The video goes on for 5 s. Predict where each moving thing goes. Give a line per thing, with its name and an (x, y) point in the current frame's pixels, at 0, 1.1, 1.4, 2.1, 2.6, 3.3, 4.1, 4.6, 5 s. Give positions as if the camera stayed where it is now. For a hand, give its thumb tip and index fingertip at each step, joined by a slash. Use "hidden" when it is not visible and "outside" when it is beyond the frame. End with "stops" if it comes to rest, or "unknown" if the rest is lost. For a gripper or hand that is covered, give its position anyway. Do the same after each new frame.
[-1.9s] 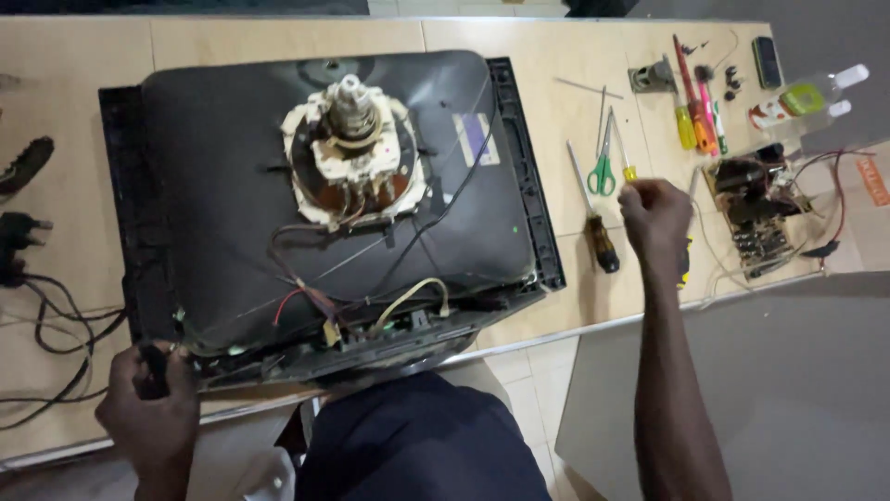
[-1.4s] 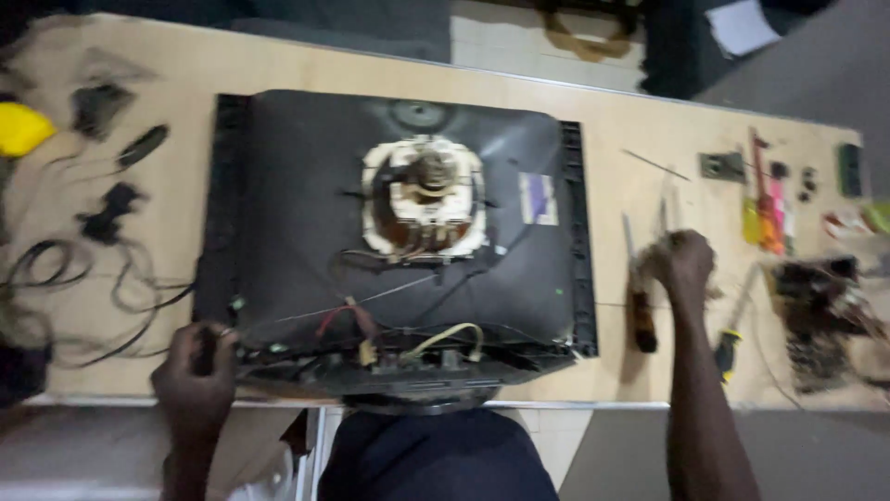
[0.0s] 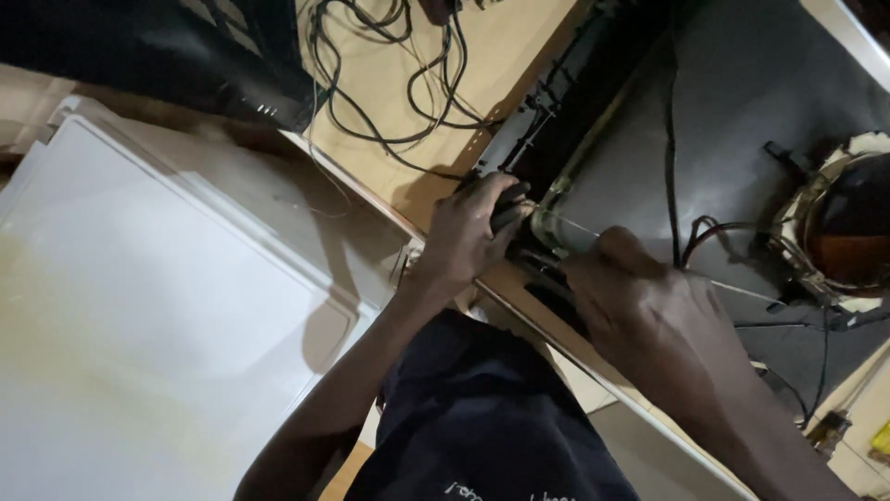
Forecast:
green-handled scissors: hidden (578, 257) (565, 260) (583, 271) (573, 258) (559, 260) (567, 263) (564, 254) hidden
left hand: (530, 211)/(519, 184) (518, 217)/(518, 181) (529, 211)/(515, 181) (497, 228)/(511, 185) (500, 218)/(509, 180) (498, 220)/(518, 191) (507, 217)/(518, 184) (520, 212)/(521, 189) (507, 219)/(525, 186)
right hand: (595, 277)/(594, 298) (610, 253)/(564, 248) (612, 276)/(592, 270) (603, 290)/(590, 271) (600, 274)/(581, 266) (626, 296)/(571, 265) (599, 280)/(579, 270) (594, 270)/(573, 258) (614, 272)/(549, 236)

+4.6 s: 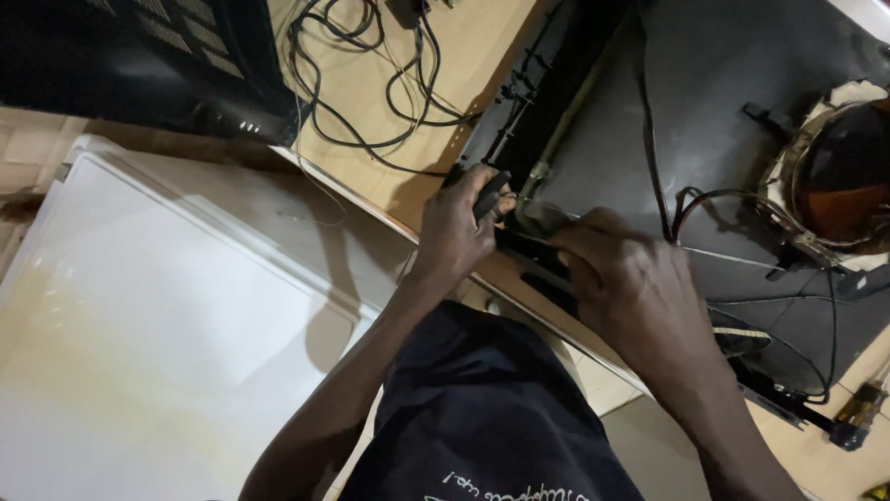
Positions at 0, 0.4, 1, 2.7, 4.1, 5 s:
black-handled pliers: (489, 195) (491, 194) (490, 211) (496, 222) (467, 227) (424, 246)
opened CRT television: (730, 174) (730, 174) (730, 174) (730, 174) (730, 174) (724, 200)
left hand: (505, 206)/(504, 184) (493, 215)/(507, 180) (500, 217)/(508, 198) (528, 231)/(528, 208) (509, 217)/(507, 210) (457, 237)/(451, 237)
right hand: (575, 256)/(554, 247) (595, 256)/(528, 227) (562, 278)/(536, 258) unknown

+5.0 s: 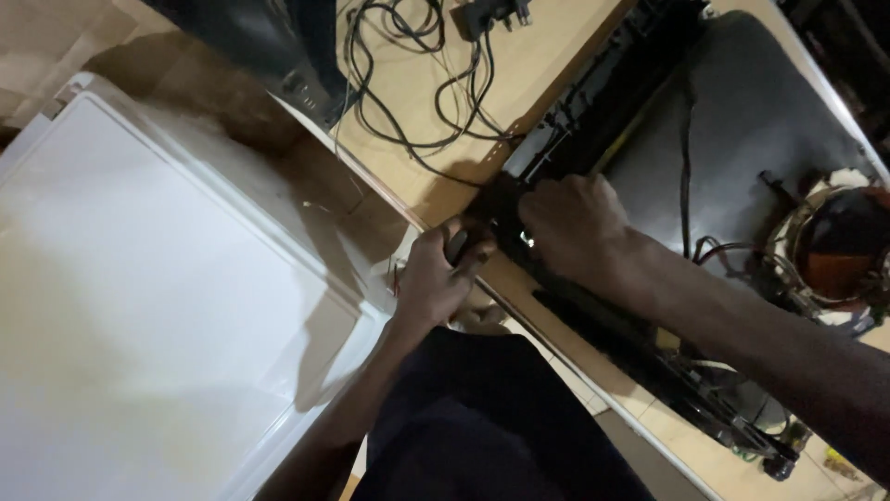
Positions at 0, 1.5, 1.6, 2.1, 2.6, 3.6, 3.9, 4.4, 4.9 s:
black-handled pliers: (459, 245) (373, 260) (367, 263) (397, 241) (437, 217) (513, 206) (477, 181) (493, 203) (509, 204)
opened CRT television: (723, 244) (726, 226) (729, 223) (732, 226) (736, 217) (724, 221) stops
left hand: (494, 241)/(485, 240) (393, 252)/(388, 266) (382, 255)/(381, 267) (422, 214)/(434, 222) (471, 200)/(477, 206) (527, 209)/(525, 210) (514, 164)/(540, 139) (493, 149)/(503, 128) (514, 167)/(516, 147)
right hand: (533, 234)/(547, 230) (533, 238)/(548, 230) (530, 237)/(544, 223) (521, 237)/(517, 220) (530, 217)/(517, 212) (587, 276)/(574, 274) (600, 276)/(573, 269) stops

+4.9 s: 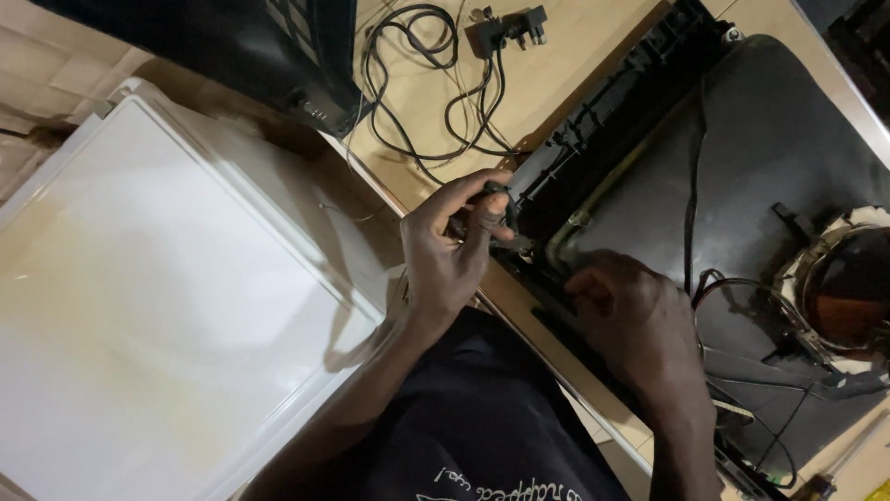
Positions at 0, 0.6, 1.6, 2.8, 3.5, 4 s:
black-handled pliers: (494, 230) (499, 241) (500, 258) (511, 225) (514, 226) (560, 152)
left hand: (499, 195)/(505, 175) (497, 205)/(505, 185) (475, 216)/(497, 240) (476, 182)/(519, 195) (477, 167)/(529, 202) (532, 122)/(558, 169)
right hand: (591, 304)/(569, 290) (596, 307)/(570, 290) (595, 310)/(572, 289) (594, 297)/(578, 289) (581, 311)/(581, 296) (613, 301)/(608, 304)

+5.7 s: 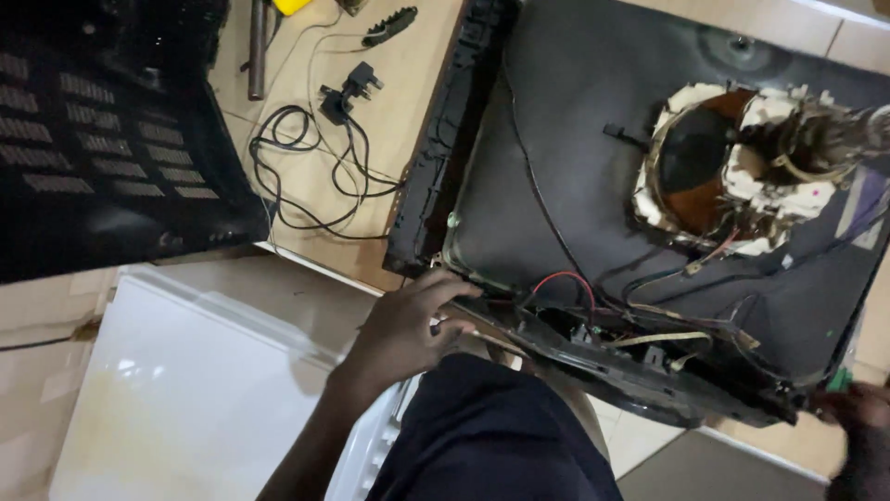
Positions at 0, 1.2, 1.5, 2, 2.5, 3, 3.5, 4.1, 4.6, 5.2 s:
black-handled pliers: (438, 323) (405, 266) (397, 258) (390, 268) (417, 279) (421, 323) (419, 329) (425, 336) (430, 341) (413, 321)
opened CRT television: (661, 195) (632, 203) (620, 197) (627, 193) (643, 201) (647, 204) (658, 205) (591, 189) (663, 217) (685, 221)
left hand: (463, 325)/(477, 291) (439, 270)/(427, 242) (424, 264)/(410, 236) (419, 263)/(409, 242) (444, 270)/(435, 248) (439, 270)/(431, 257) (431, 271)/(423, 257) (433, 270)/(429, 263) (436, 269)/(437, 265) (434, 273)/(430, 263)
right hand: (834, 383)/(814, 400) (822, 412)/(792, 399) outside (864, 428)/(826, 396) (786, 412)/(796, 384) (778, 410)/(781, 388) (815, 415)/(830, 397) outside (817, 393)/(797, 392) (787, 394)/(789, 391)

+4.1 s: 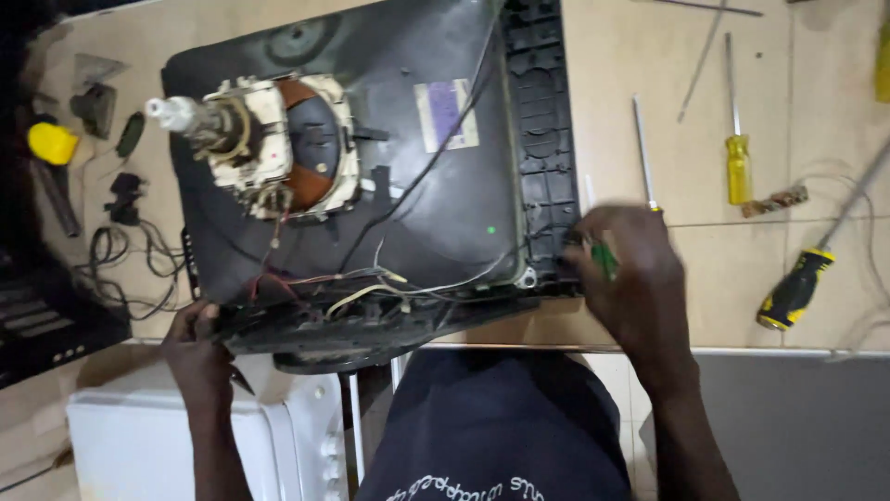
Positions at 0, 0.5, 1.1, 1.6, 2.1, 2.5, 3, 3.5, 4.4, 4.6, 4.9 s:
black-handled pliers: (229, 366) (230, 369) (191, 360) (147, 350) hidden hidden hidden (177, 337) (175, 349) (175, 349) (179, 362)
opened CRT television: (369, 174) (360, 185) (348, 186) (306, 178) (309, 169) (296, 175) (302, 190) (293, 187) (294, 192) (299, 190) (304, 187)
left hand: (208, 310)/(212, 305) (208, 310)/(213, 305) (188, 316)/(197, 307) (163, 335)/(191, 318) (201, 338)/(204, 321) (202, 336)/(199, 326) (205, 328)/(212, 322) (203, 323)/(208, 321) (199, 336)/(182, 300) stops
right hand: (568, 251)/(576, 245) (506, 288)/(504, 293) (497, 298)/(495, 296) (510, 295)/(506, 292) (533, 294)/(533, 283) (513, 300)/(520, 292) (484, 297)/(483, 294) (475, 305)/(490, 291) (492, 295)/(494, 302) (497, 280)/(500, 288) (504, 252)/(503, 256)

